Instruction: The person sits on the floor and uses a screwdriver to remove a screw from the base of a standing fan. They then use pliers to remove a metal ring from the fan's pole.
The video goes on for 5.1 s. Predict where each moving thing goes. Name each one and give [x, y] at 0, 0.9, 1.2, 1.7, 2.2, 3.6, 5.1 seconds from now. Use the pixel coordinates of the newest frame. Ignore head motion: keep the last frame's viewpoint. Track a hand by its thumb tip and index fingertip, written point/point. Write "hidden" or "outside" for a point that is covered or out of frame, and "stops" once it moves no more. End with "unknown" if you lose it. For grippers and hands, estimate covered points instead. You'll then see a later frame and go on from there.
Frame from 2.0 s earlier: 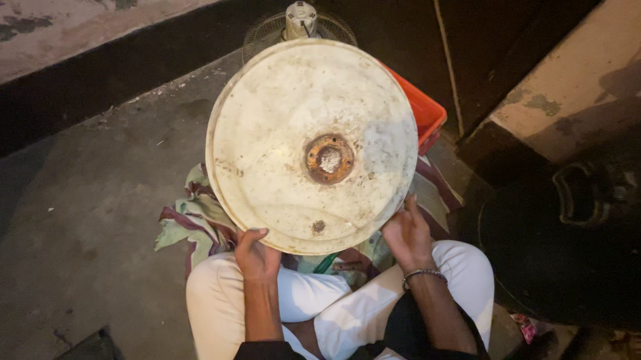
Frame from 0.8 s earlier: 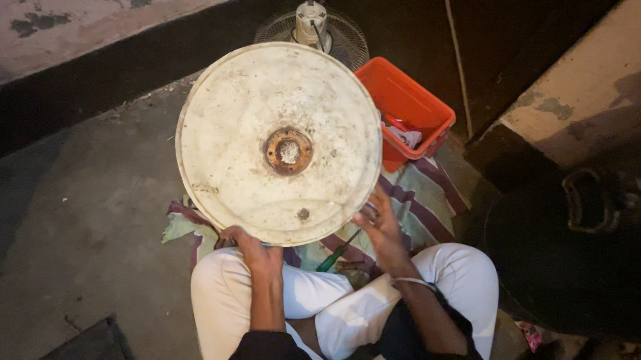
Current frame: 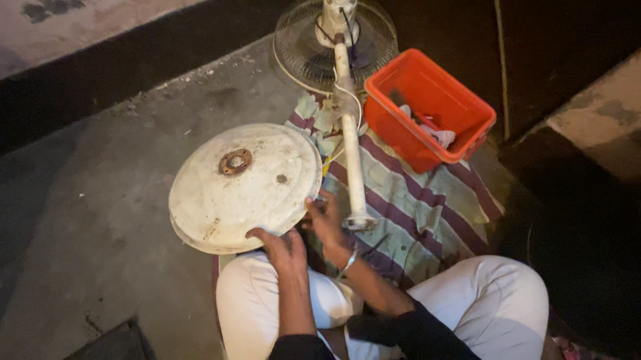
standing fan with white pole: [346, 95] [346, 95] [346, 95] [346, 95] [346, 95] [349, 107] [354, 105]
white plastic pole collar: [360, 220] [360, 220] [358, 220] [362, 214] [356, 189] stops
left hand: [246, 231]/[262, 206] [328, 217]/[326, 200] [338, 231]/[338, 224] [341, 223]/[346, 216] [338, 198]/[335, 199] [347, 215]/[346, 214] [354, 220]/[350, 220]
right hand: [308, 200]/[316, 190] [370, 225]/[366, 205] [377, 223]/[366, 217] [382, 219]/[371, 215] [375, 195]/[378, 197] [359, 208]/[359, 200] [370, 211]/[369, 209]

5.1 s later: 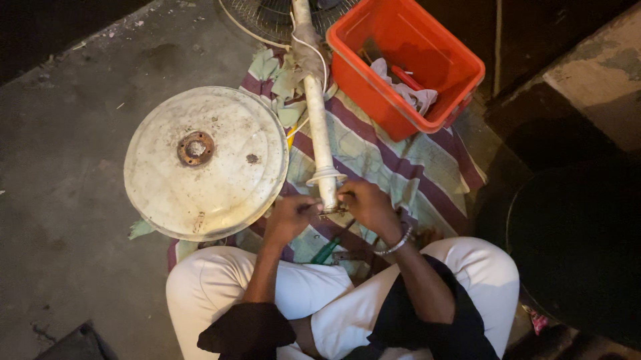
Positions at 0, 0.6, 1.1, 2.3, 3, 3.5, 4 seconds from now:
left hand: [323, 207]/[319, 206] [316, 219]/[317, 208] [315, 211]/[312, 210] [317, 214]/[309, 216] [318, 210]/[309, 208] [318, 207]/[309, 209] [314, 212]/[312, 211]
right hand: [341, 197]/[340, 194] [340, 210]/[335, 206] [334, 211]/[339, 209] [333, 208]/[341, 209] [331, 211]/[342, 209] [333, 197]/[337, 192] [335, 201]/[336, 200]

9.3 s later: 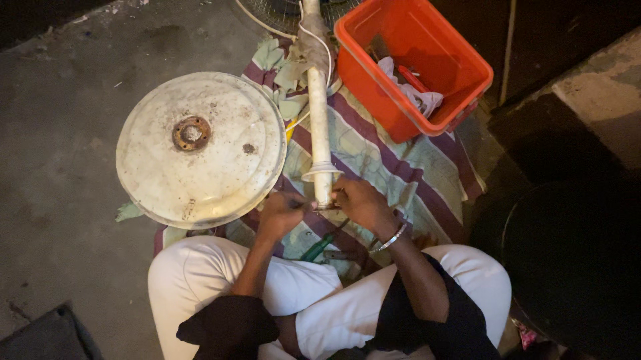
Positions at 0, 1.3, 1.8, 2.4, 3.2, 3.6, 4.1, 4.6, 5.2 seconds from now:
left hand: [312, 206]/[304, 204] [312, 202]/[317, 204] [311, 203]/[314, 209] [310, 204]/[313, 210] [306, 206]/[310, 198] [310, 200]/[309, 191] [311, 206]/[306, 198] [311, 206]/[309, 196] [311, 207]/[308, 193]
right hand: [334, 194]/[336, 194] [321, 199]/[334, 194] [340, 202]/[336, 201] [339, 210]/[340, 204] [333, 204]/[337, 207] [337, 205]/[336, 203] stops

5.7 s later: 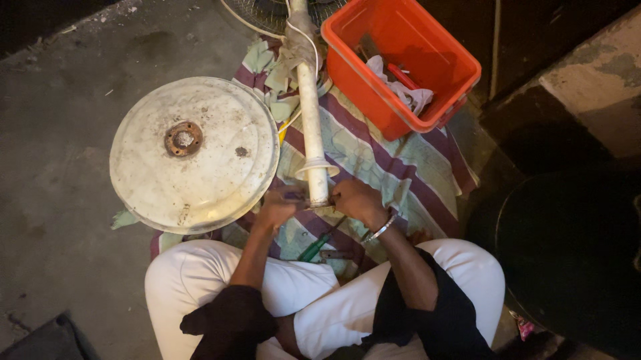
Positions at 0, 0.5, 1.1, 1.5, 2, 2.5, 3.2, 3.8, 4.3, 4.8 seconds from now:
left hand: [308, 203]/[303, 190] [307, 202]/[303, 191] [307, 205]/[302, 194] [307, 204]/[300, 191] [308, 199]/[311, 197] [318, 192]/[317, 200] [316, 198]/[316, 196] stops

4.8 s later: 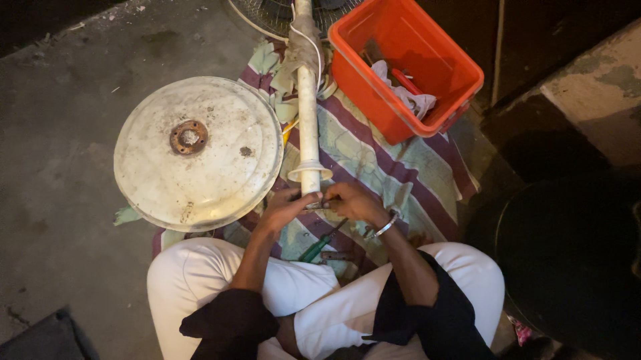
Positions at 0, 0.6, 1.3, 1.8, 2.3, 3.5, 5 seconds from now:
standing fan with white pole: [306, 71] [308, 70] [307, 71] [305, 71] [309, 73] [313, 66] [317, 57]
green-handled screwdriver: [322, 243] [322, 243] [322, 243] [322, 243] [322, 243] [309, 250] [348, 225]
left hand: [316, 196]/[316, 197] [330, 224]/[298, 181] [323, 217]/[321, 191] [322, 211]/[321, 190] [316, 216]/[320, 182] [305, 193]/[318, 172] [308, 191]/[317, 165]
right hand: [328, 205]/[329, 206] [328, 206]/[328, 204] [326, 205]/[329, 202] [324, 202]/[326, 200] [337, 192]/[333, 189] [313, 241]/[310, 238] [336, 227]/[337, 215]

